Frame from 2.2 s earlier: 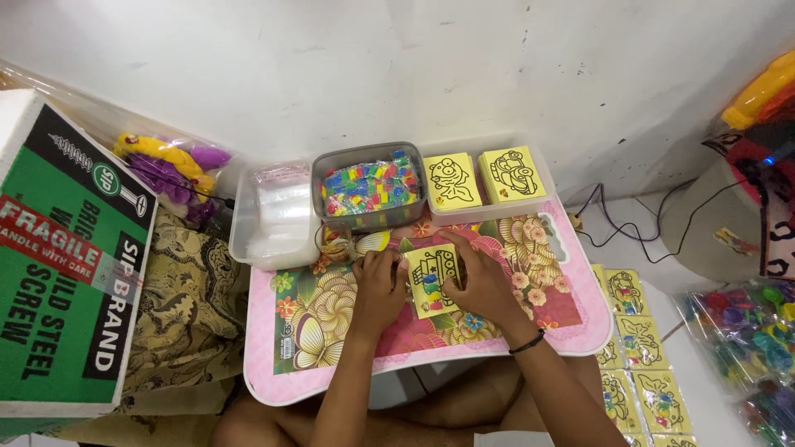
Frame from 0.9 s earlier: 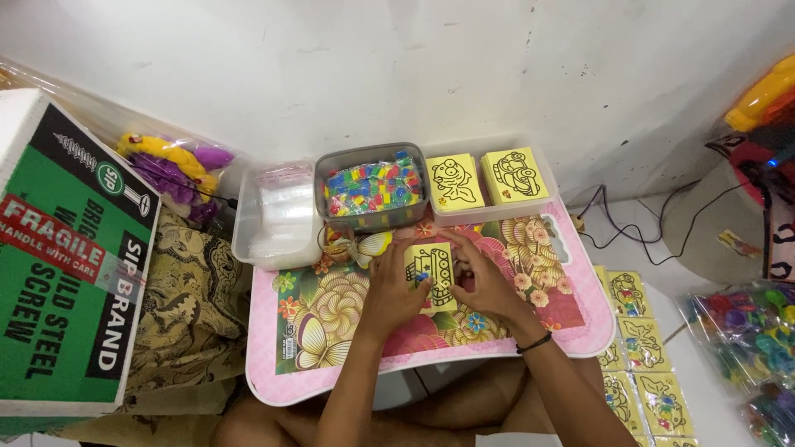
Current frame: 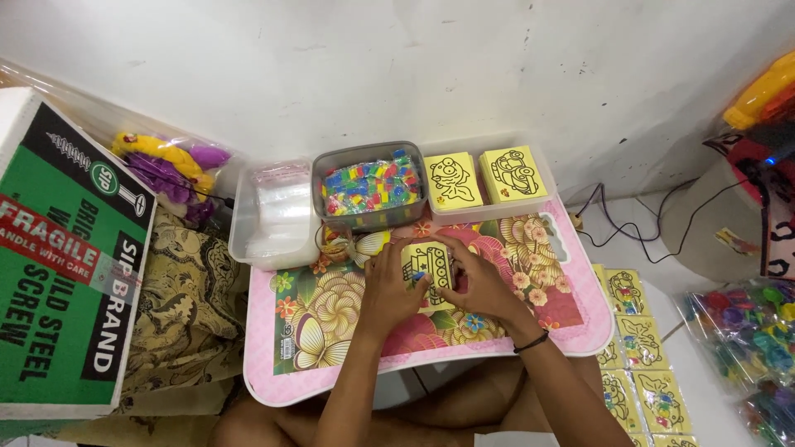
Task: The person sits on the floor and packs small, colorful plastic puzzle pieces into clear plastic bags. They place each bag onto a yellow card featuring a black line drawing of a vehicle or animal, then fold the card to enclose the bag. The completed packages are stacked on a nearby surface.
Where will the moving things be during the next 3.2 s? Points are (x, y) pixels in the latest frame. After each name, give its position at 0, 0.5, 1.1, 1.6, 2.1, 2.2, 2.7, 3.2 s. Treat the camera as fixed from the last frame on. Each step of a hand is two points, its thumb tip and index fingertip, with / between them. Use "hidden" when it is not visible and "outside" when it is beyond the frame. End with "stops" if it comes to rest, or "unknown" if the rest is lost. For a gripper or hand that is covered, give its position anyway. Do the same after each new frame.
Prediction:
yellow boat card packet: (427, 274) (428, 276) (430, 279) (427, 276) (431, 269) (433, 268) (457, 253) (597, 242)
left hand: (429, 277)/(413, 239) (431, 282)/(413, 239) (431, 284)/(415, 240) (436, 279)/(412, 238) (405, 261)/(394, 229) (406, 262)/(392, 230) (405, 269)/(394, 237) (397, 277)/(388, 252)
right hand: (439, 297)/(431, 236) (445, 296)/(433, 238) (447, 290)/(437, 237) (447, 285)/(435, 235) (453, 268)/(452, 224) (455, 263)/(455, 221) (476, 252)/(485, 217) (622, 242)/(631, 212)

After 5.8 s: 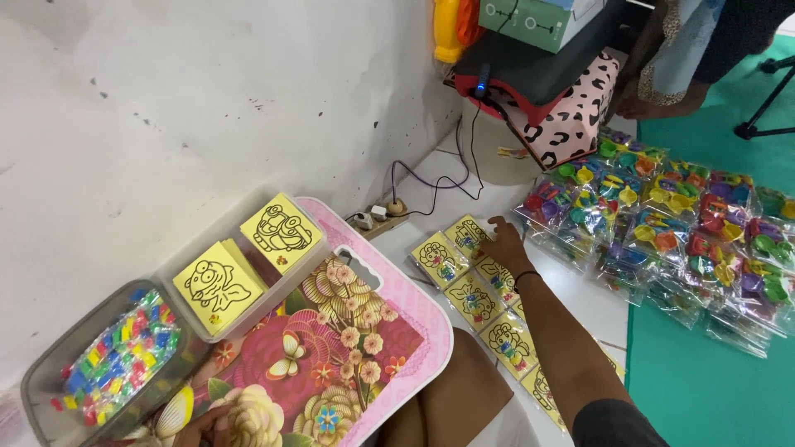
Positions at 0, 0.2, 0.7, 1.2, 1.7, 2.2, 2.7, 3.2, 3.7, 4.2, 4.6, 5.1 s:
yellow boat card packet: (467, 236) (427, 342) stops
left hand: (230, 406)/(241, 397) (220, 422)/(225, 410) outside outside outside outside outside outside outside outside outside outside
right hand: (482, 243)/(489, 222) (478, 236)/(485, 214) (361, 262)/(360, 241) outside outside outside outside outside outside outside/(141, 430) outside (172, 437)/(164, 392)

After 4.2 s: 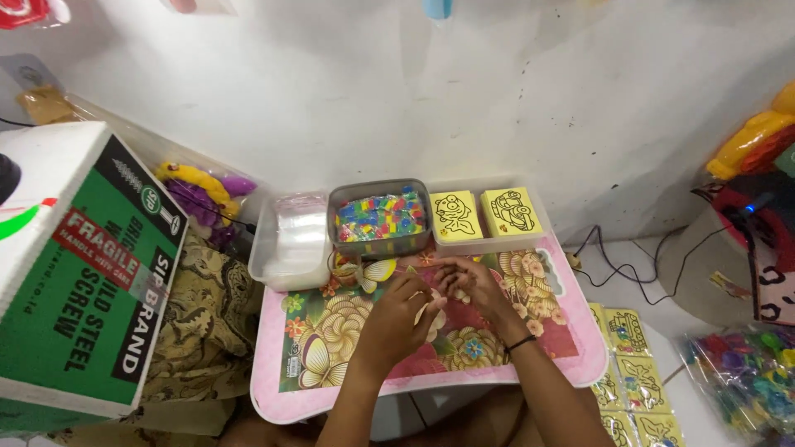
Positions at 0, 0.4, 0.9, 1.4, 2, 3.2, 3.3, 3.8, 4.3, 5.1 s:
clear plastic bag: (429, 296) (424, 310) (418, 312) (441, 295) (431, 281) (430, 280) (429, 280) (424, 279) (426, 275) (411, 276)
left hand: (438, 302)/(431, 304) (419, 303)/(419, 289) (399, 312)/(375, 274) (414, 289)/(420, 289) (404, 277)/(409, 282) (394, 275)/(405, 286) (392, 276)/(404, 287) (386, 276)/(401, 287) (397, 279)/(404, 289) (393, 273)/(402, 293)
right hand: (457, 276)/(434, 260) (435, 300)/(430, 273) (459, 273)/(462, 247) (466, 259)/(474, 243) (459, 262)/(460, 263) (469, 254)/(456, 258) (466, 258)/(454, 260) (468, 264)/(449, 266) (472, 260)/(451, 261) (487, 231)/(486, 228)

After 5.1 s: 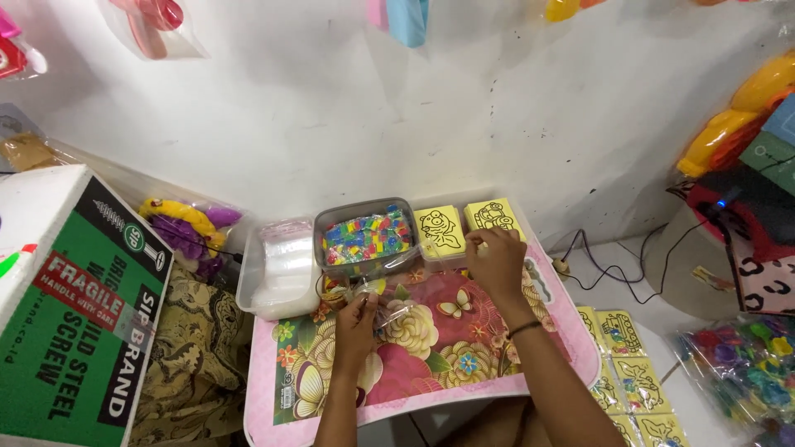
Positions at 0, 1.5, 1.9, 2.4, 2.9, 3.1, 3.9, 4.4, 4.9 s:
clear plastic bag: (395, 296) (387, 290) (389, 299) (396, 301) (403, 300) (406, 298) (410, 293) stops
yellow fish card: (440, 231) (465, 252) (459, 271) (452, 279) (436, 286) (430, 288) (414, 290) (409, 287) (402, 292)
left hand: (377, 294)/(387, 313) (367, 293)/(384, 306) (372, 294)/(382, 314) (383, 299)/(389, 319) (386, 303)/(393, 318) (386, 301)/(393, 312) (390, 310)/(389, 307) stops
right hand: (467, 245)/(466, 242) (490, 241)/(490, 239) (483, 255)/(478, 252) (467, 262)/(466, 260) (446, 278)/(454, 268) (447, 277)/(453, 274) (449, 278)/(445, 270) (447, 282)/(444, 273) (444, 287)/(440, 278)

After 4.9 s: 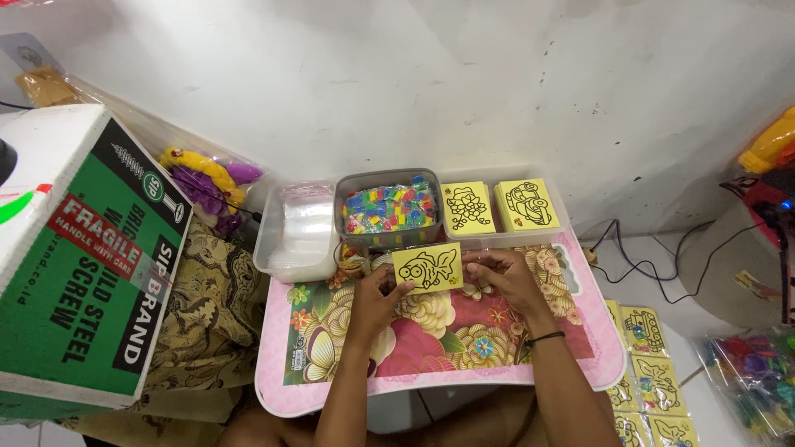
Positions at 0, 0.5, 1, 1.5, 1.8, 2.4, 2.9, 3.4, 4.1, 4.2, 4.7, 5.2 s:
left hand: (413, 284)/(409, 279) (413, 287)/(409, 275) (413, 286)/(410, 281) (401, 276)/(410, 277) (402, 277)/(411, 283) (402, 277)/(410, 279) (412, 281)/(411, 300) (405, 277)/(411, 283) (401, 277)/(406, 277) stops
right hand: (470, 268)/(466, 257) (468, 272)/(462, 260) (465, 272)/(457, 263) (467, 270)/(458, 259) (470, 269)/(462, 256) (468, 267)/(459, 258) (474, 264)/(464, 259) (471, 267)/(459, 258) (470, 267)/(458, 262) (473, 264)/(464, 266) (486, 253)/(482, 261) (473, 266)/(481, 241)

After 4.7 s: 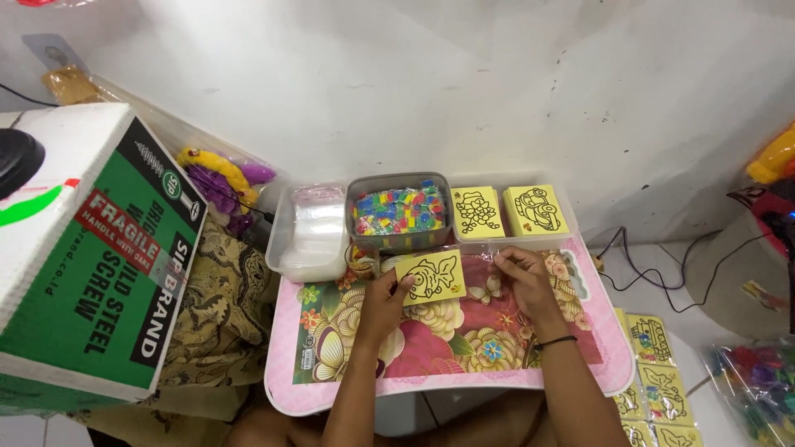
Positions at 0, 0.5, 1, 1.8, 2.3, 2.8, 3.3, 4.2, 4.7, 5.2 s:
right hand: (498, 257)/(493, 265) (485, 270)/(493, 245) (483, 272)/(491, 248) (484, 273)/(489, 255) (485, 270)/(494, 267) (485, 269)/(494, 264) (483, 272)/(491, 270) (483, 275)/(487, 274) (475, 284)/(467, 269) (509, 252)/(501, 255)

